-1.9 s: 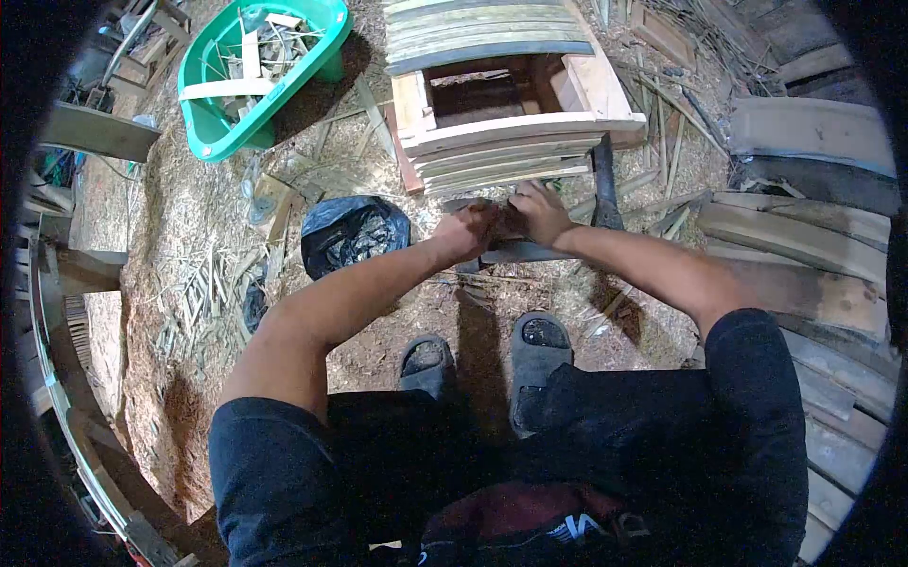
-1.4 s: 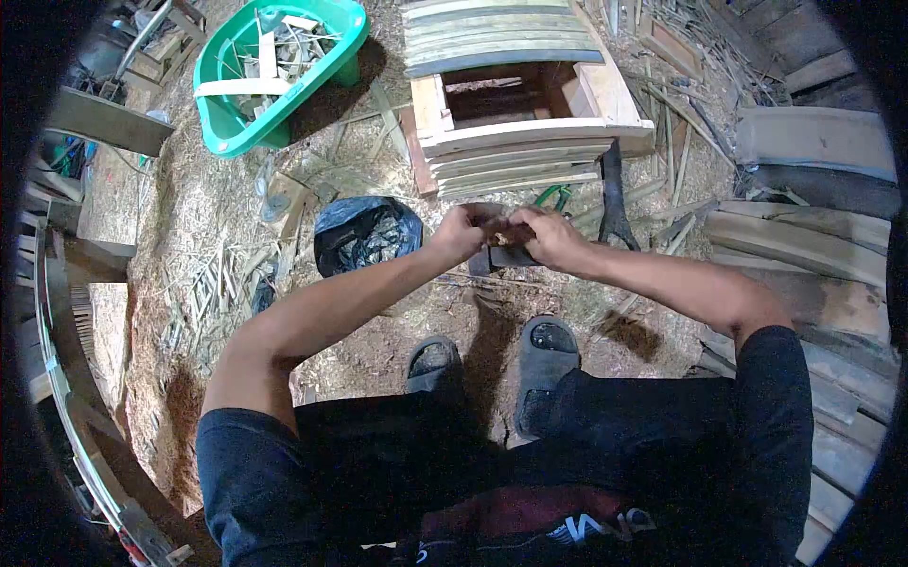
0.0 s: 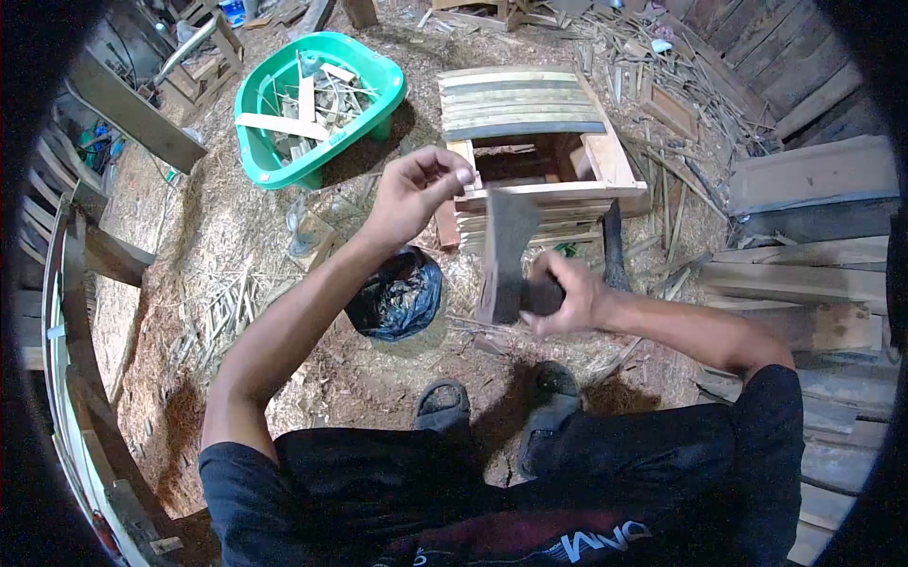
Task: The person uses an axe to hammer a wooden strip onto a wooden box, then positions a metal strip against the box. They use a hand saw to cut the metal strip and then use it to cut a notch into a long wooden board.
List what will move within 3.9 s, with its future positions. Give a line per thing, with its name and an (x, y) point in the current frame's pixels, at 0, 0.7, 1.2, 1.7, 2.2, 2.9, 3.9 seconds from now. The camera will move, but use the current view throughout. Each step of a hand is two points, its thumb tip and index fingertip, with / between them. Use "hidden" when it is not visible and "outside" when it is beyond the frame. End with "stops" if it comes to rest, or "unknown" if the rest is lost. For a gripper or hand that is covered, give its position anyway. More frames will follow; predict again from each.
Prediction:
axe with dark wooden handle: (519, 276) (542, 164) (540, 168) stops
left hand: (466, 175)/(467, 173) (458, 165)/(467, 163) (450, 127)/(451, 122) (455, 126)/(452, 124) stops
right hand: (531, 320)/(539, 281) (514, 161)/(526, 159) (515, 166)/(526, 165) (513, 167)/(523, 164) (514, 168)/(525, 165) stops

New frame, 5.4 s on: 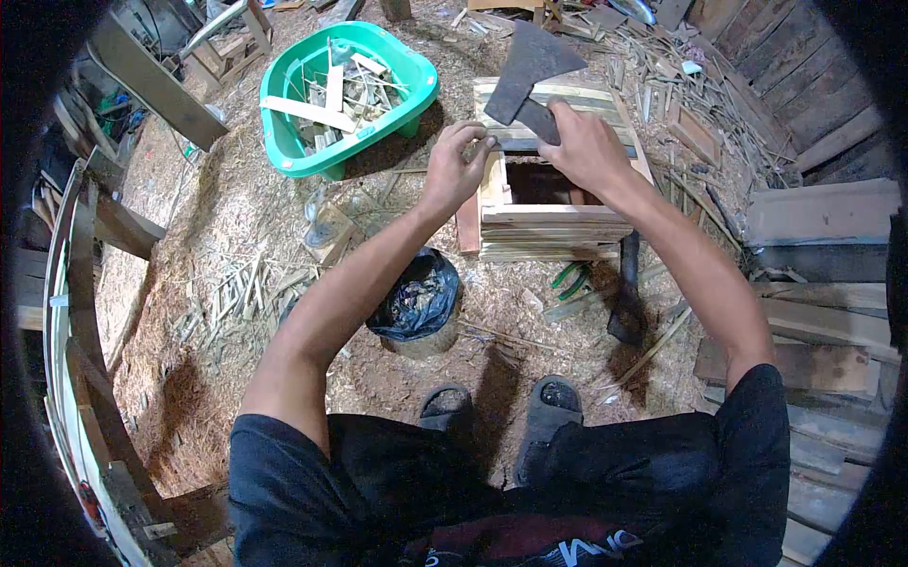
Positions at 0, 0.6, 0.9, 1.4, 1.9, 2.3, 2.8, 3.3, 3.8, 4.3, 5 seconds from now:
axe with dark wooden handle: (553, 130) (545, 137) (546, 122) (545, 137) (555, 134) (557, 140) (537, 143) (545, 136) (558, 128) (543, 142) (560, 129)
left hand: (491, 142)/(486, 136) (493, 143)/(486, 136) (490, 144)/(485, 136) (489, 144)/(485, 135) (470, 127)/(467, 126) (483, 131)/(492, 153) stops
right hand: (547, 144)/(557, 120) (546, 157)/(544, 123) (544, 147)/(547, 115) (549, 152)/(548, 123) (536, 146)/(556, 127) (530, 148)/(543, 132) (531, 149)/(538, 124) (530, 141)/(541, 125) (536, 123)/(545, 104) (527, 149)/(538, 129) (525, 137)/(536, 119)

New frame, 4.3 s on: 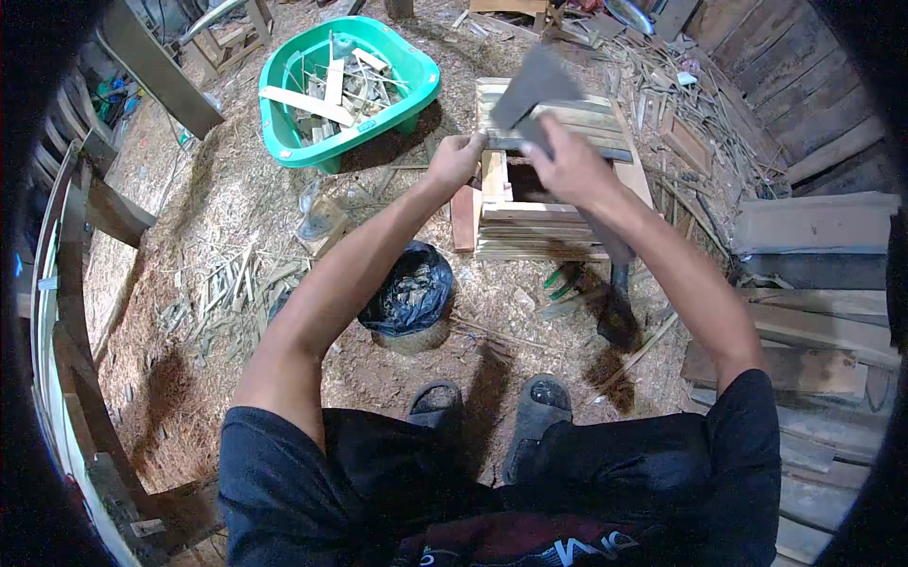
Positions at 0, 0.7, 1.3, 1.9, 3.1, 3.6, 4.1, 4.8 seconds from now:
axe with dark wooden handle: (546, 142) (563, 131) (545, 140) (569, 140) (539, 144) (537, 156) (537, 133) (538, 149)
right hand: (530, 148)/(541, 130) (530, 137)/(540, 119) (530, 143)/(543, 130) (549, 137)/(560, 125) (529, 156)/(532, 128) (530, 163)/(531, 135) (529, 135)/(530, 109) (533, 160)/(530, 131)

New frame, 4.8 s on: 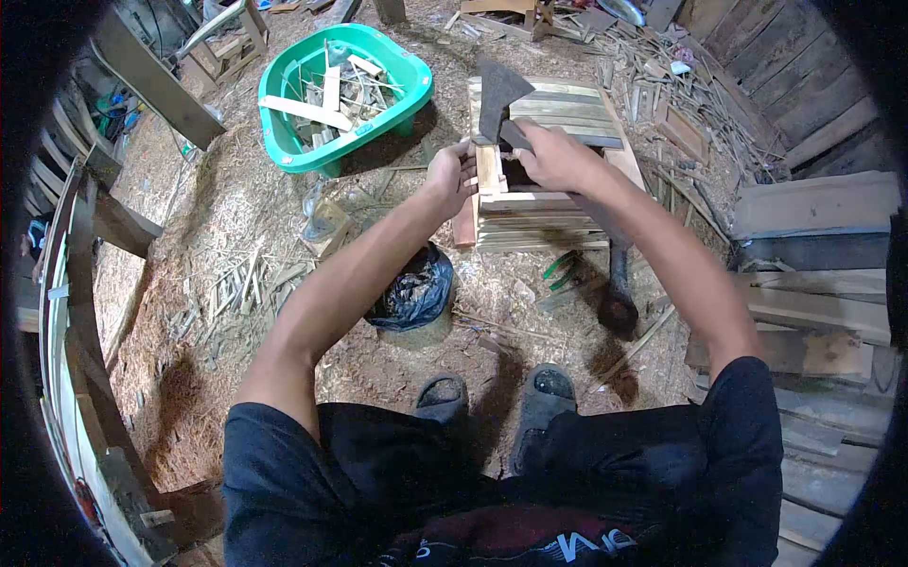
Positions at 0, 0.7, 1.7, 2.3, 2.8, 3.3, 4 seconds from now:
axe with dark wooden handle: (528, 143) (548, 147) (515, 325) (524, 326) stops
hand saw with black handle: (617, 291) (617, 291) (617, 291) (617, 291) (617, 291) (617, 291) (686, 293)
left hand: (462, 140)/(486, 147) (479, 134)/(486, 146) (446, 304)/(447, 299) (466, 187)/(461, 179) (495, 159)/(481, 130) (570, 289)/(589, 272) (582, 305)/(584, 301)
right hand: (522, 154)/(518, 126) (533, 147)/(537, 124) (521, 345)/(522, 320) (535, 242)/(537, 211) (618, 159)/(617, 181) (631, 277)/(634, 277) (627, 320)/(634, 300)

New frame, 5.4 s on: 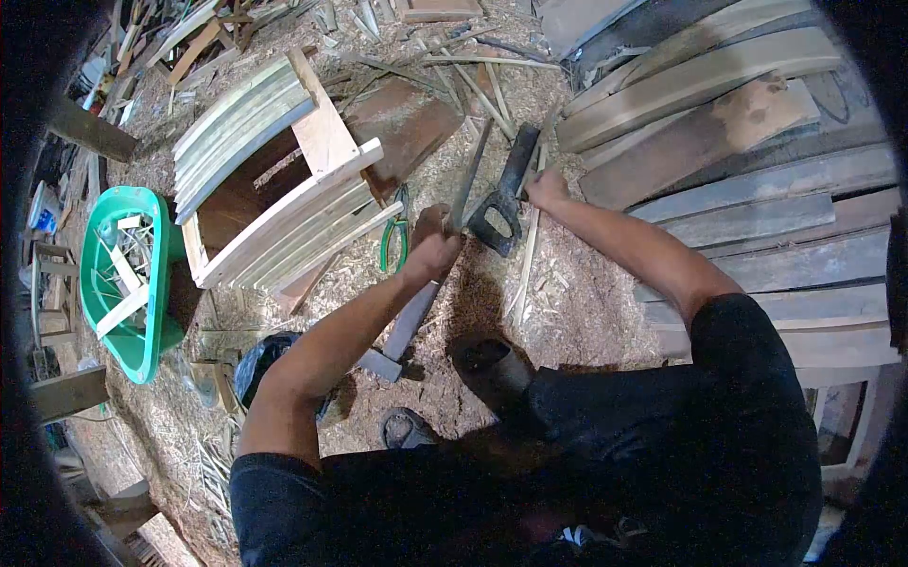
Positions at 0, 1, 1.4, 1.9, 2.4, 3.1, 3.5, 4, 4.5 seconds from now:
thin dark strip: (467, 179) (446, 213) stops
long flat gray strip: (545, 146) (313, 62) (243, 177) (237, 173) (236, 177) (234, 175) (233, 174) (231, 176) (224, 181)
left hand: (460, 241)/(449, 254) (305, 214)/(307, 197) (163, 268)/(165, 257) (183, 236)/(181, 227) (183, 242)/(175, 231) (173, 241)/(172, 233) (171, 242)/(171, 232) (174, 242)/(173, 230) (172, 251)/(167, 239)
right hand: (528, 180)/(535, 184) (429, 107)/(422, 107) (330, 110)/(336, 115) (330, 109)/(337, 98) (330, 117)/(326, 92) (327, 107)/(332, 102) (325, 109)/(329, 106) (320, 111)/(323, 104) (318, 110)/(319, 103)

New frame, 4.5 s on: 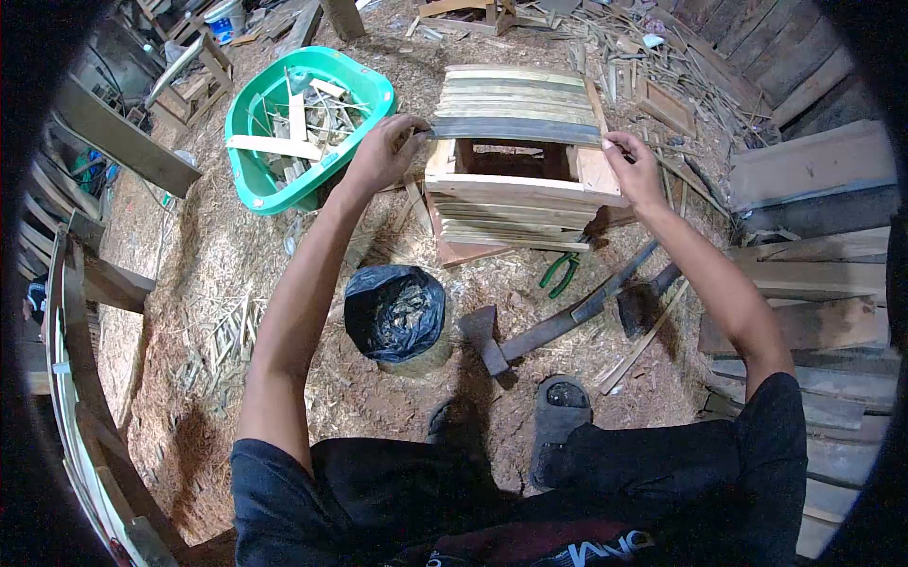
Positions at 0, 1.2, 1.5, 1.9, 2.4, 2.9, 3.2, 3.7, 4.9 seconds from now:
hand saw with black handle: (653, 292) (653, 292) (653, 292) (653, 292) (653, 292) (661, 284) (705, 217) hidden hidden
long flat gray strip: (514, 130) (488, 121) (487, 120) (532, 265) (564, 287) (584, 286) (617, 227) hidden hidden
left hand: (422, 138)/(423, 126) (377, 73)/(390, 84) (415, 79)/(427, 79) (522, 282)/(526, 296) (561, 302)/(555, 289) (582, 294)/(577, 291) (613, 236)/(613, 245) unknown
right hand: (605, 143)/(604, 137) (587, 173)/(590, 166) (581, 193)/(573, 180) (557, 300)/(562, 304) (584, 316)/(593, 311) (622, 313)/(636, 300) (673, 220)/(678, 223) unknown

